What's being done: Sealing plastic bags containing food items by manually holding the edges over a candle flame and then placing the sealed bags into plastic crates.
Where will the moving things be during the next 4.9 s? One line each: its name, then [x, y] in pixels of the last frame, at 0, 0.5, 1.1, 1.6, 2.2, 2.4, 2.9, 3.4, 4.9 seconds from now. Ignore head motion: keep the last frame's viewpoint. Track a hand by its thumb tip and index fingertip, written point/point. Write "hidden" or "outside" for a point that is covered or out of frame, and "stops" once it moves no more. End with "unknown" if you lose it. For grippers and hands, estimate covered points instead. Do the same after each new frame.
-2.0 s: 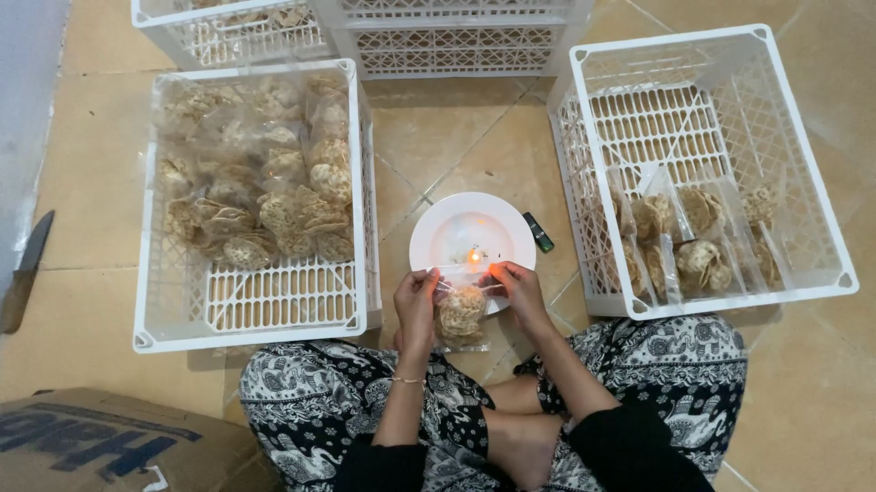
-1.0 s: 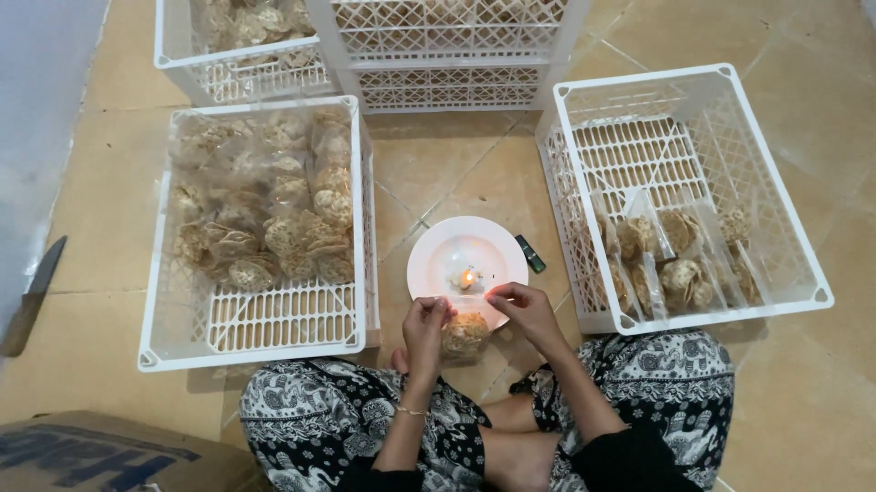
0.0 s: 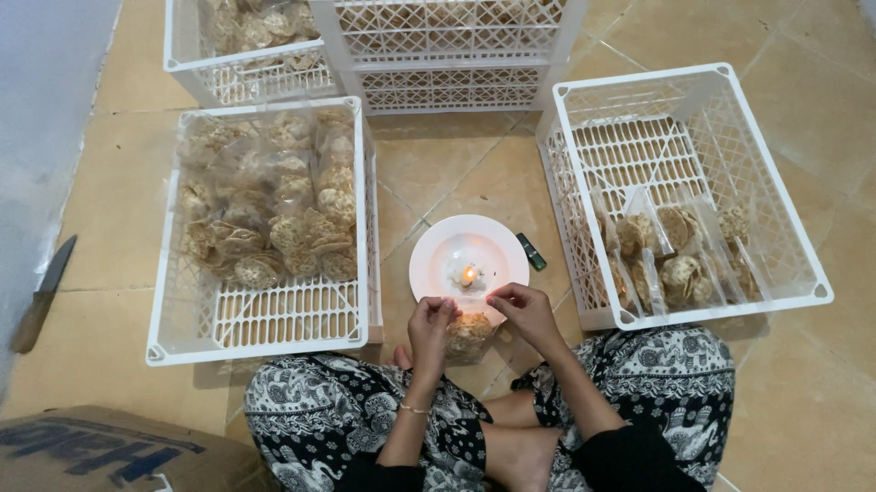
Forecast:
left hand: [450, 299]/[449, 303] [463, 303]/[461, 303] [479, 309]/[475, 302] [443, 289]/[443, 290] [438, 289]/[438, 293] [436, 288]/[436, 292] [435, 287]/[434, 287] [435, 288]/[433, 287] [445, 285]/[443, 285]
right hand: [485, 299]/[485, 293] [483, 308]/[485, 301] [484, 308]/[480, 308] [493, 291]/[488, 287] [491, 282]/[482, 292] [488, 282]/[480, 291] [485, 283]/[476, 292] [484, 282]/[476, 292] [496, 284]/[487, 292]

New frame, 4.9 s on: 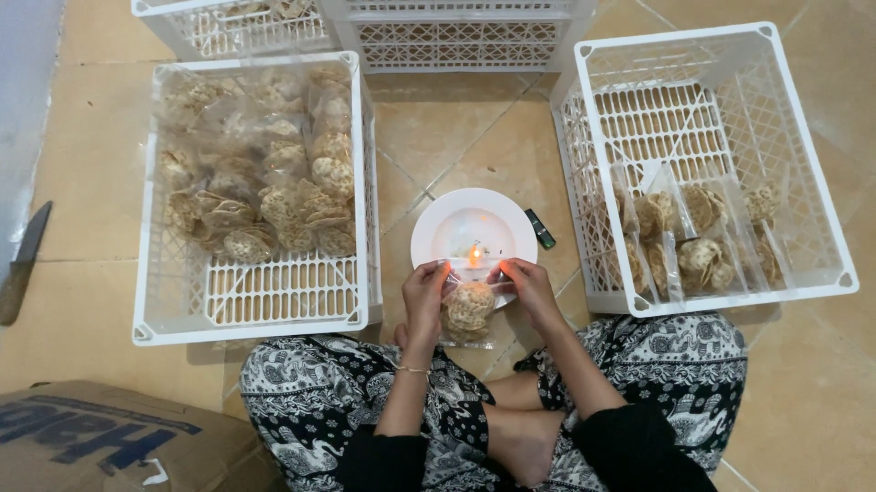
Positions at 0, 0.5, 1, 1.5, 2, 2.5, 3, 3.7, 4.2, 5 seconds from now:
clear plastic bag of crackers: [468, 305] [473, 305] [476, 306] [479, 312] [483, 312] [485, 315] [484, 316] [477, 308] stops
left hand: [448, 263]/[445, 263] [454, 262]/[452, 263] [456, 270]/[456, 270] [464, 278]/[461, 277] [470, 280]/[467, 278] [479, 284]/[476, 280] [484, 286]/[480, 281] [460, 274]/[460, 277] [453, 270]/[451, 271] [448, 266]/[448, 270]
right hand: [502, 263]/[492, 272] [508, 263]/[497, 272] [499, 273]/[500, 261] [496, 283]/[497, 277] [494, 285]/[494, 277] [492, 288]/[490, 283] [491, 288]/[484, 285] [502, 280]/[496, 276] [507, 263]/[495, 270] [503, 260]/[494, 270]

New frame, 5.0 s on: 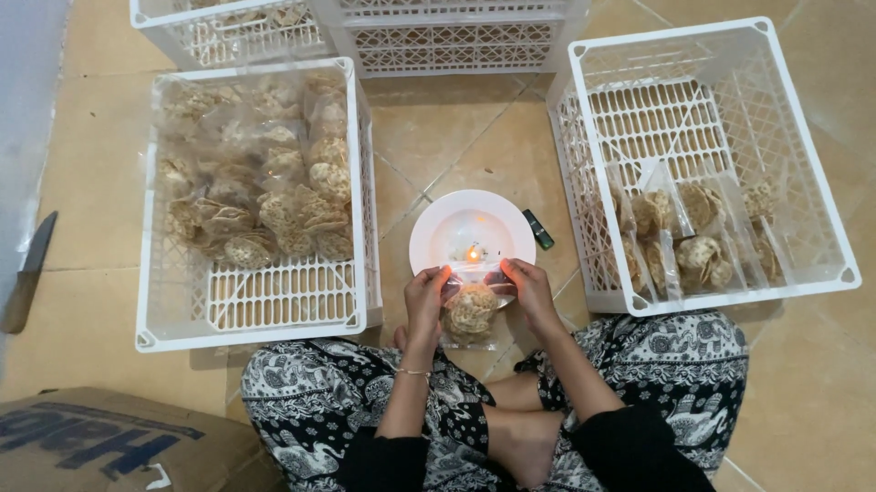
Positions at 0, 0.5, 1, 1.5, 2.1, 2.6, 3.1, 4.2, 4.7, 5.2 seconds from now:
left hand: [447, 267]/[448, 271] [450, 266]/[449, 270] [454, 264]/[456, 268] [460, 265]/[461, 269] [466, 269]/[468, 273] [477, 279]/[477, 281] [477, 279]/[477, 281] [464, 284]/[465, 286] stops
right hand: [503, 260]/[494, 270] [502, 259]/[493, 269] [510, 259]/[500, 269] [515, 263]/[506, 272] [518, 268]/[515, 262] [497, 282]/[498, 270] [494, 281]/[493, 276] unknown

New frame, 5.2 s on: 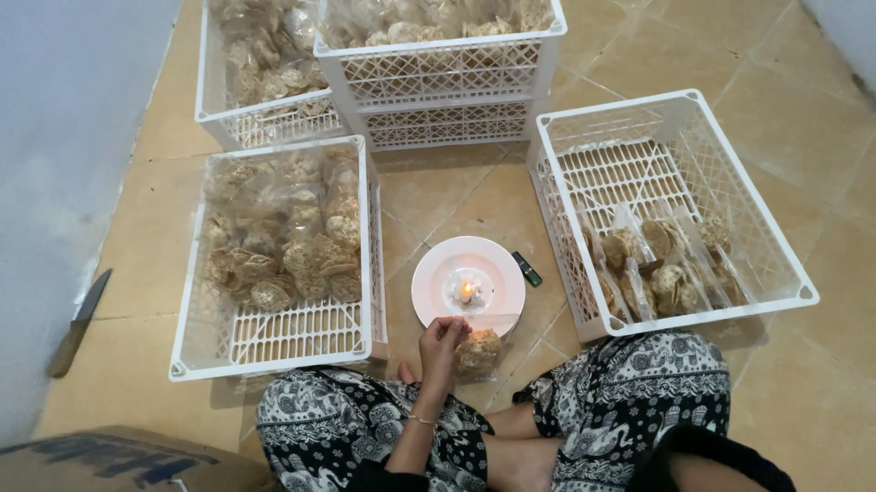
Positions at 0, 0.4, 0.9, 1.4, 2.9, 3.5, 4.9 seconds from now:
left hand: [460, 318]/[461, 322] [455, 316]/[457, 319] [452, 305]/[453, 308] [454, 297]/[453, 300] [459, 297]/[460, 300] stops
right hand: outside/[873, 442] [537, 283]/[535, 266] [498, 301]/[491, 297] [500, 290]/[494, 296] [506, 297]/[502, 304] stops

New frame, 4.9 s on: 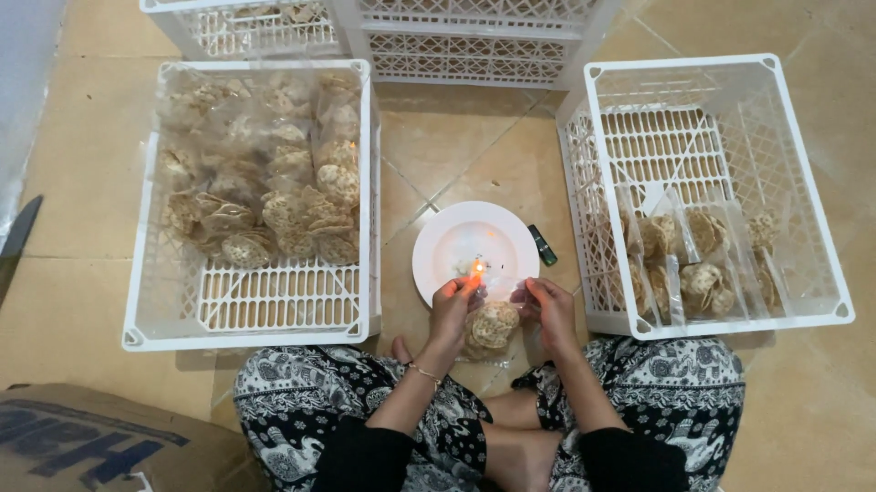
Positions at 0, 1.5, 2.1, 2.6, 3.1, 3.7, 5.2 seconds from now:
clear plastic bag of crackers: [490, 324] [490, 321] [500, 322] [505, 328] [504, 333] [503, 336] [518, 339]
left hand: [478, 277]/[478, 282] [472, 275]/[473, 279] [486, 291]/[486, 294] [500, 303]/[500, 305] [502, 306]/[501, 307] [504, 309]/[505, 308] [506, 317]/[507, 319]
right hand: [529, 279]/[521, 284] [526, 274]/[519, 279] [530, 293]/[528, 282] [511, 306]/[509, 288] [509, 309]/[508, 292] [504, 308]/[506, 305] [522, 303]/[528, 303]

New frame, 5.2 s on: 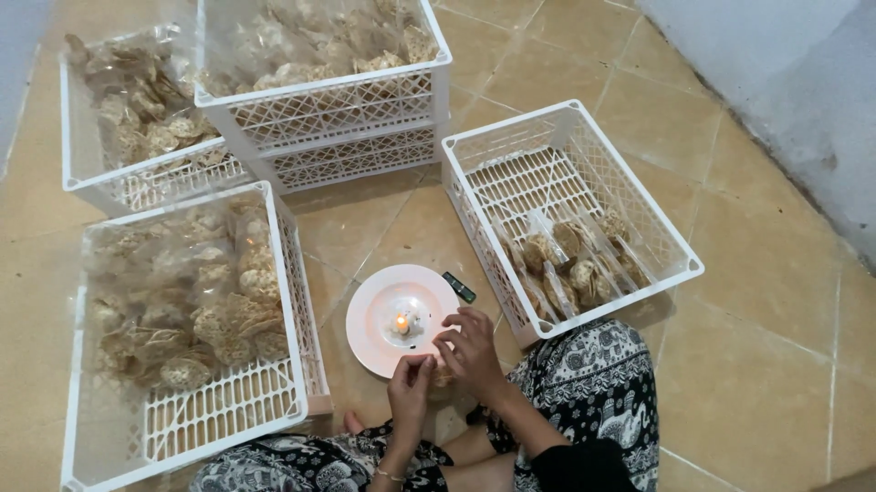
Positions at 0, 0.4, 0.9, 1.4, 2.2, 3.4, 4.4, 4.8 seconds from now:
clear plastic bag of crackers: [442, 376] [448, 371] [449, 372] [448, 374] [452, 378] [578, 249] [565, 263] [556, 256]
white plastic crate with a few cracker bags: [564, 221] [564, 220] [574, 210] [591, 207] [593, 226] [602, 231] stops
left hand: [428, 360]/[432, 362] [427, 358]/[430, 362] [426, 359]/[429, 361] [426, 358]/[427, 360] [429, 357]/[431, 360] [492, 348]/[493, 328] [450, 381]/[456, 377] [447, 378]/[454, 374]
right hand: [435, 342]/[439, 340] [502, 302]/[502, 283] [534, 287]/[523, 258] [568, 275]/[561, 248] [637, 327]/[612, 298] [613, 264]/[599, 240] [565, 264]/[563, 245] [563, 262]/[563, 243]

